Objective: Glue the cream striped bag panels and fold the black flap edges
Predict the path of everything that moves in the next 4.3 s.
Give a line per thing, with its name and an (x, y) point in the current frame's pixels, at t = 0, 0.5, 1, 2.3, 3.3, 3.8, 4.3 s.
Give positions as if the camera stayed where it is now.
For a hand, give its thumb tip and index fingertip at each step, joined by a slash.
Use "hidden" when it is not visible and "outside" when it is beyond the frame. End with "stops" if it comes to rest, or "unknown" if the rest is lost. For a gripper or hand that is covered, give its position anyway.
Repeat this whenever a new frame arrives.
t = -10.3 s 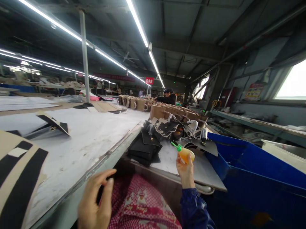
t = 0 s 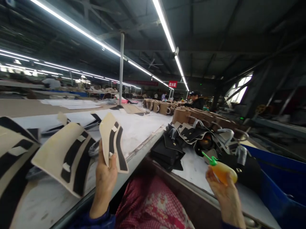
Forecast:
yellow glue bottle with green nozzle: (223, 172) (234, 174) (234, 155) (224, 167) (206, 191) (205, 192) (211, 189)
cream bag panel with black stripes: hidden (214, 159) (221, 163) (187, 190) (190, 182) (193, 177) (188, 177)
right hand: (226, 164)/(218, 166) (237, 170)/(232, 167) (241, 150)/(236, 150) (228, 166)/(219, 160) (203, 200)/(212, 177) (203, 201)/(209, 179) (203, 191)/(215, 177)

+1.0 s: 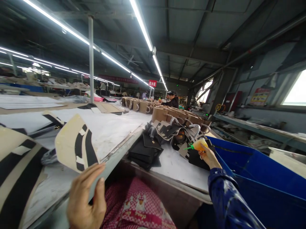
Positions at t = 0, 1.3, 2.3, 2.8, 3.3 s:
yellow glue bottle with green nozzle: (200, 146) (191, 159) (176, 185) (174, 186) (179, 181)
cream bag panel with black stripes: (191, 154) (162, 186) (164, 178) (165, 173) (162, 174)
left hand: (109, 178)/(113, 170) (148, 174)/(153, 178) unknown
right hand: (204, 141)/(201, 141) (193, 158)/(188, 153) (173, 194)/(181, 171) (172, 196)/(178, 173) (173, 186)/(183, 170)

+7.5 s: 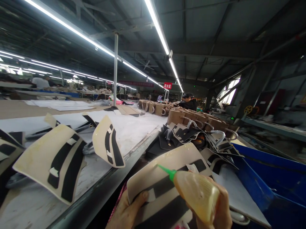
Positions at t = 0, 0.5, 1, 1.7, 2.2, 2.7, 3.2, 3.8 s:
yellow glue bottle with green nozzle: (195, 191) (228, 181) (247, 175) (237, 163) (227, 155) (240, 169) (225, 169) (195, 174)
cream bag panel with black stripes: (166, 186) (170, 182) (137, 133) (132, 130) stops
cream bag panel with black stripes: (216, 162) (216, 162) (216, 162) (216, 162) (212, 163) (186, 160) (181, 178) (188, 195)
left hand: (142, 198)/(140, 190) (141, 185)/(140, 178) (135, 133)/(132, 130) (137, 157)/(128, 146) (164, 172)/(161, 163) (181, 177)/(180, 168) (164, 176)/(166, 175) (170, 194)/(166, 179)

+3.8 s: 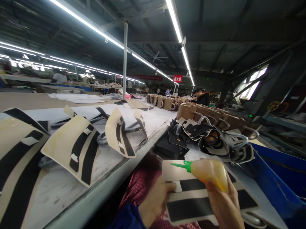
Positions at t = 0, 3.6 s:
yellow glue bottle with green nozzle: (209, 172) (220, 170)
cream bag panel with black stripes: (201, 193) (188, 180)
left hand: (180, 189)/(177, 174) (170, 177)/(168, 167)
right hand: (207, 175)/(210, 164) (206, 173)/(223, 172)

